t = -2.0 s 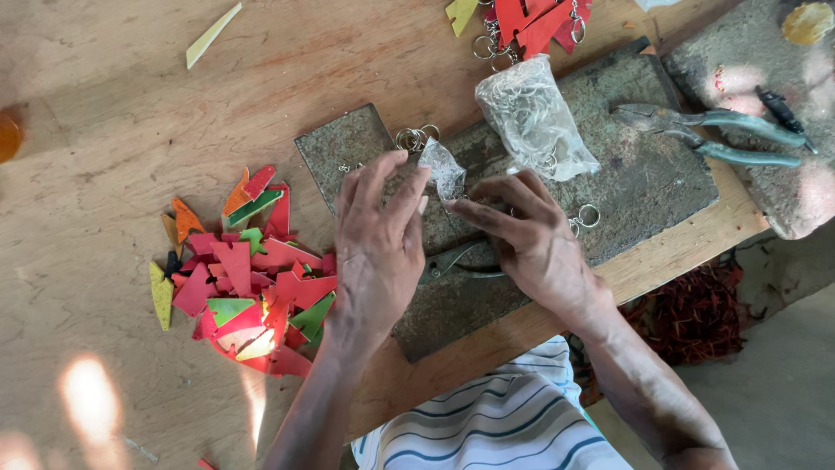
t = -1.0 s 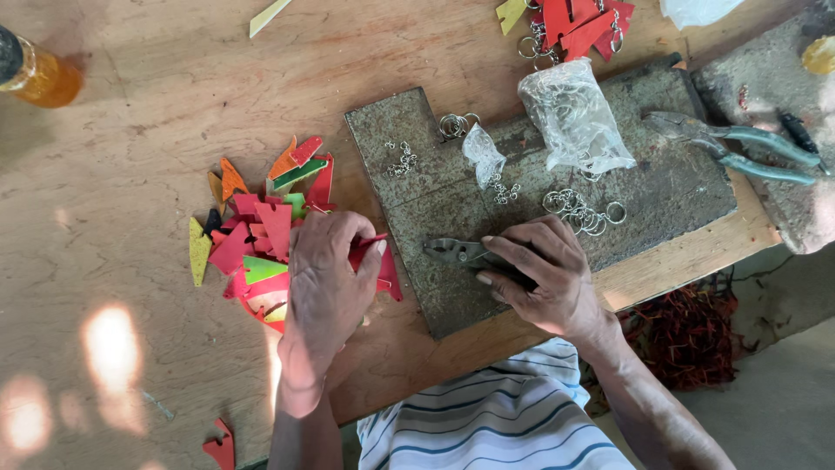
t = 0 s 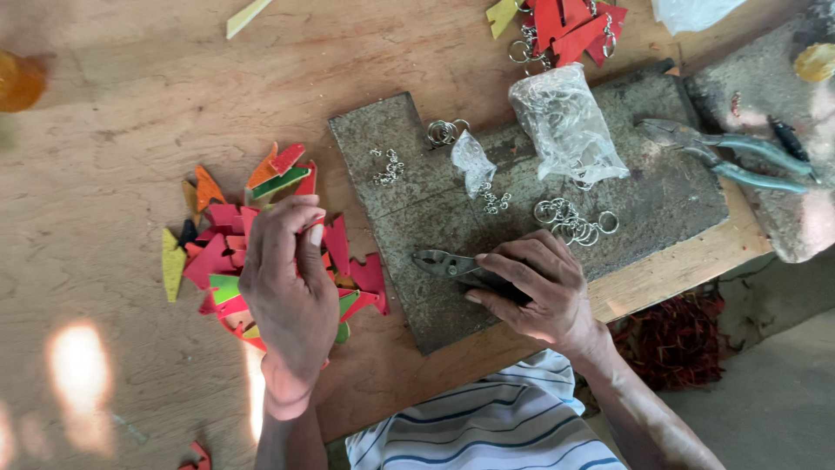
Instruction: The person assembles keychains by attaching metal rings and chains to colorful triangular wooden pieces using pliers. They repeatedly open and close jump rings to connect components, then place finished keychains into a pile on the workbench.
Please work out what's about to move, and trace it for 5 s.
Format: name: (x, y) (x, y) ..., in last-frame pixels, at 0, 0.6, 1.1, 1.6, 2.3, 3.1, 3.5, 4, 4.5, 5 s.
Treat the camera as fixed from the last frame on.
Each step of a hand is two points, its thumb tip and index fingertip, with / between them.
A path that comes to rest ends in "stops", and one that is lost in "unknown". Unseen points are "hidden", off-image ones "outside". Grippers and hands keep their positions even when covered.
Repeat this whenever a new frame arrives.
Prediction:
bright red triangular wooden piece: (314, 225) (369, 193) (461, 230) (437, 243) (435, 243) (427, 246) (428, 248) (428, 250) (424, 256) (417, 264)
small metal jump ring: hidden hidden hidden hidden hidden (480, 212) (495, 208) (470, 231) (468, 238) (464, 250)
left hand: (314, 220)/(312, 212) (371, 199)/(366, 178) (466, 240)/(469, 216) (458, 239)/(456, 216) (455, 238)/(452, 216) (453, 238)/(452, 220) (454, 241)/(453, 224) (458, 246)/(455, 227) (460, 251)/(456, 238) (460, 263)/(452, 249)
right hand: (471, 295)/(483, 257) (517, 250)/(521, 233) (525, 195)/(521, 183) (523, 203)/(516, 190) (520, 206)/(518, 196) (489, 222)/(485, 215) (502, 219)/(500, 208) (480, 233)/(483, 208) (477, 239)/(488, 218) (469, 255)/(471, 231)

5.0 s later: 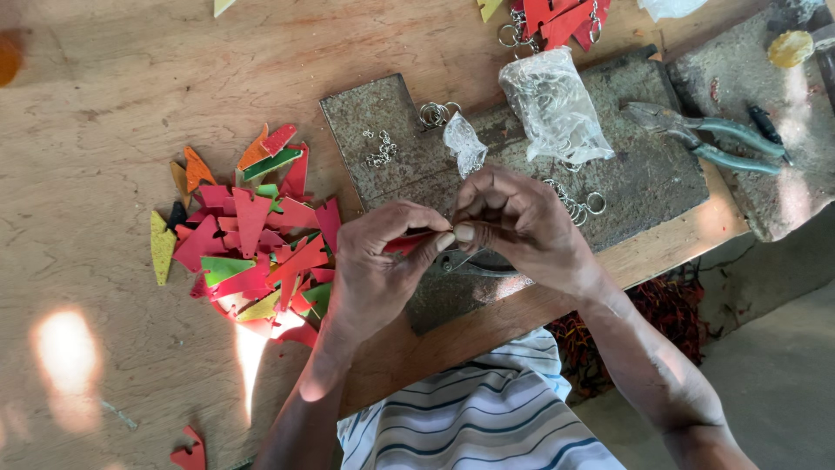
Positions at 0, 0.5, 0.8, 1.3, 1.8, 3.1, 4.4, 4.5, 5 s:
bright red triangular wooden piece: (408, 243) (411, 246) (420, 247) (434, 246) (436, 254) (441, 245) (446, 240) (446, 239) (451, 244)
small metal jump ring: (454, 230) (455, 232) (458, 228) (458, 221) (447, 218) (460, 200) (460, 199) (461, 200) (463, 207)
metal key ring with chain: hidden hidden hidden hidden hidden (506, 178) (472, 181) (459, 222) (464, 230)
left hand: (451, 241)/(443, 227) (442, 241)/(443, 225) (450, 238)/(451, 223) (459, 231)/(456, 212) (440, 219)/(441, 219) (455, 206)/(455, 211) (455, 207)/(458, 205) (455, 208)/(459, 206) (461, 215)/(466, 209)
right hand: (459, 234)/(461, 210) (470, 240)/(461, 223) (473, 238)/(469, 222) (464, 233)/(467, 219) (461, 290)/(465, 242) (523, 174)/(525, 164) (483, 172)/(479, 155) (483, 180)/(473, 156) (468, 208)/(475, 198)

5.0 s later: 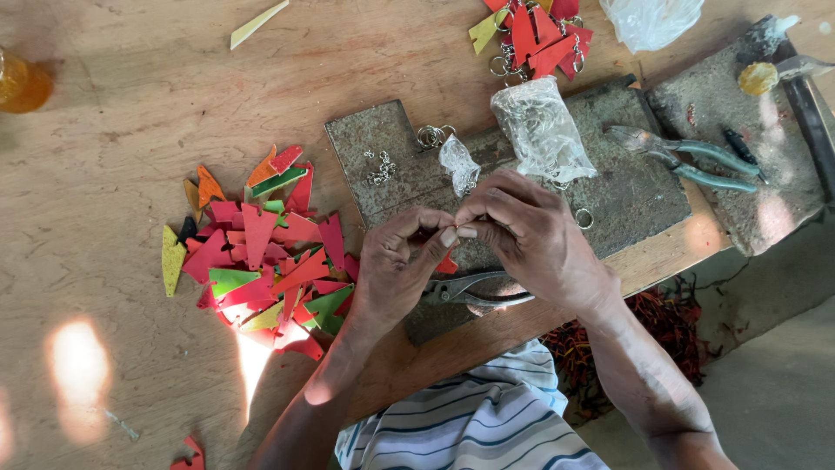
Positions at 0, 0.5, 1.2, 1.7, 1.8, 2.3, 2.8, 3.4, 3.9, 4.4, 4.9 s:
grey metal slip-joint pliers: (470, 289) (470, 289) (470, 289) (469, 293) (471, 293) (521, 247) (500, 246) (493, 243) (488, 244) (483, 243) (491, 242)
bright red triangular wooden piece: (445, 262) (446, 271) (412, 244) (407, 248) (406, 248) (408, 232) hidden hidden hidden hidden hidden
small metal jump ring: (455, 227) (458, 234) (447, 223) (434, 212) (435, 211) (438, 214) (445, 222) stops
left hand: (454, 234)/(459, 229) (452, 245)/(467, 229) (445, 228)/(449, 217) (432, 219)/(432, 205) (433, 220)/(434, 202) (432, 220)/(432, 204) (440, 231)/(441, 211) (437, 231)/(439, 213) stops
right hand: (460, 228)/(466, 219) (466, 231)/(473, 224) (466, 264)/(472, 221) (497, 322)/(472, 266) (508, 318)/(478, 266) (526, 261)/(527, 259) (520, 274)/(488, 225) (504, 261)/(485, 223) (510, 265)/(487, 223) (508, 266)/(484, 228) (520, 260)/(491, 229)

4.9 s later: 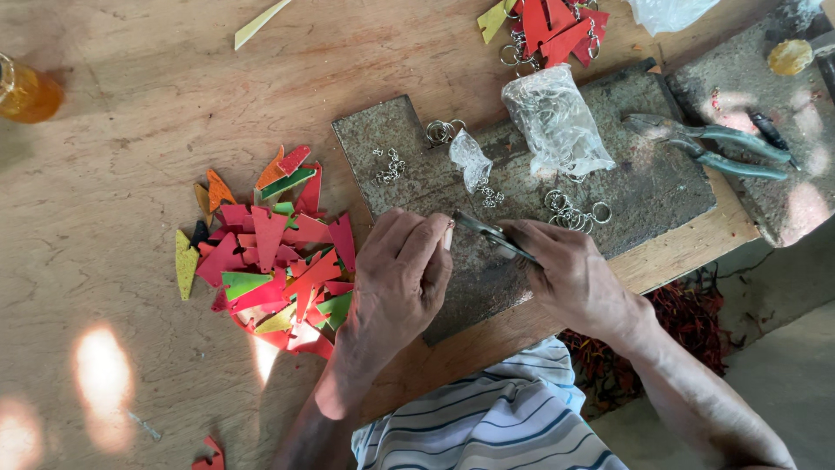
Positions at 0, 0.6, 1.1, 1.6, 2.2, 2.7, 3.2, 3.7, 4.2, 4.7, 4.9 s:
grey metal slip-joint pliers: (501, 240) (511, 237) (519, 238) (526, 232) (533, 228) (525, 230) (535, 207) (544, 170) (526, 156) (516, 156) (526, 152)
small metal jump ring: (451, 223) (461, 223) (468, 225) (474, 234) (476, 231) (468, 226) (462, 218) (474, 223) (483, 231) (481, 230) (477, 227)
left hand: (443, 237)/(446, 217) (449, 249)/(454, 215) (459, 252)/(466, 223) (472, 242)/(474, 238) (468, 241)/(472, 225) (465, 243)/(468, 224) (459, 229)/(463, 206) (460, 256)/(474, 205) (474, 248)/(474, 227) (471, 250)/(475, 224) (468, 245)/(471, 227)
right hand: (531, 258)/(502, 228) (544, 256)/(510, 218) (545, 251)/(526, 225) (534, 225)/(531, 205) (550, 235)/(542, 205) (539, 240)/(532, 208) (495, 260)/(507, 230) (485, 227)/(507, 199) (497, 240)/(503, 199) (493, 238)/(496, 198) (494, 227)/(495, 193)

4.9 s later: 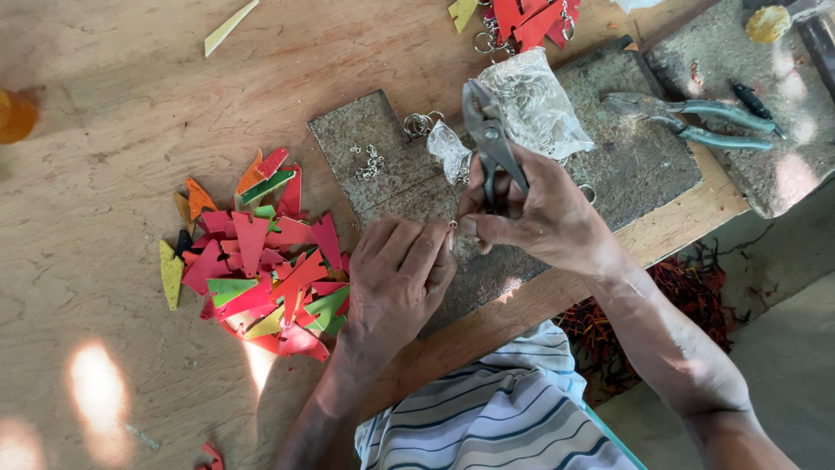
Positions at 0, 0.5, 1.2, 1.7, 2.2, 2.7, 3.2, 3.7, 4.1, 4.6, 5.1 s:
grey metal slip-joint pliers: (494, 144) (498, 149) (513, 155) (511, 151) (517, 158) (539, 162) (547, 170) (508, 219) (510, 216) (512, 210) (519, 215)
small metal jump ring: (453, 223) (450, 225) (452, 226) (450, 225) (454, 231) (460, 226) (457, 222) (458, 237) (467, 237) (470, 237) (481, 243)
left hand: (446, 242)/(446, 223) (445, 242)/(441, 217) (444, 237)/(442, 215) (442, 240)/(438, 221) (444, 257)/(445, 227) (448, 242)/(450, 216) (447, 248)/(450, 214) (445, 247)/(446, 223) (455, 253)/(452, 230) (457, 253)/(456, 229) (465, 256)/(469, 236)
right hand: (470, 222)/(469, 188) (461, 228)/(473, 187) (467, 237)/(477, 188) (464, 234)/(478, 188) (471, 242)/(483, 197) (479, 237)/(498, 192) (476, 232)/(493, 199) (511, 212)/(486, 169) (482, 208)/(490, 170) (477, 198)/(493, 172) (475, 191)/(501, 178)

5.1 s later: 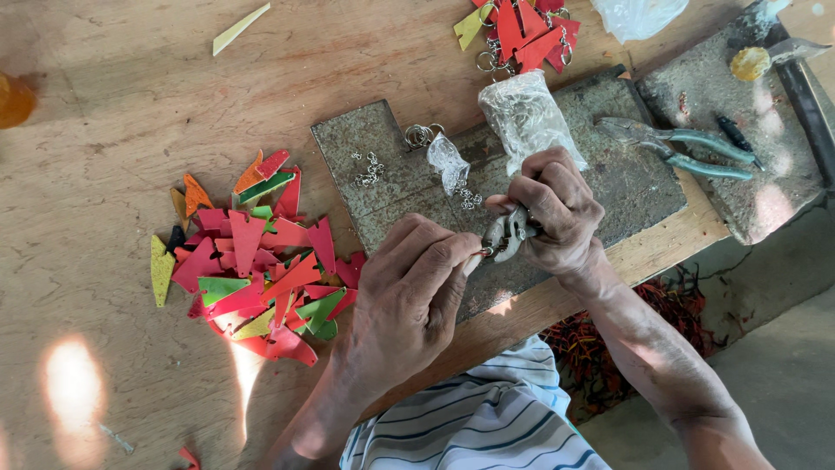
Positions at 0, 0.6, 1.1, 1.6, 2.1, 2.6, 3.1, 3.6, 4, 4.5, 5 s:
grey metal slip-joint pliers: (522, 226) (521, 227) (517, 212) (476, 265) (460, 246) stops
bright red triangular wooden piece: hidden hidden hidden hidden (469, 243) (534, 143) (525, 36) stops
small metal jump ring: (485, 251) (485, 250) (468, 236) (449, 236) (439, 238) hidden hidden hidden hidden hidden hidden
dark red triangular wooden piece: hidden hidden hidden hidden hidden hidden hidden (340, 236) (351, 217) (394, 227) (402, 227)
left hand: (471, 262)/(477, 242) (472, 262)/(477, 239) (457, 250)/(460, 223) (435, 252)/(439, 221) (442, 249)/(440, 231) (429, 236)/(438, 202) (344, 242)/(326, 201) (348, 247)/(346, 210) (357, 208)/(348, 211) (404, 229)/(411, 213) (412, 228)/(416, 212)
right hand: (480, 201)/(507, 189) (483, 198)/(506, 192) (503, 194)/(506, 172) (462, 288)/(469, 234) (464, 258)/(462, 231) (568, 148)/(549, 147) (482, 227)/(484, 195) (504, 208)/(484, 196) (492, 203)/(465, 200) (510, 205)/(478, 191) (513, 200)/(471, 184)

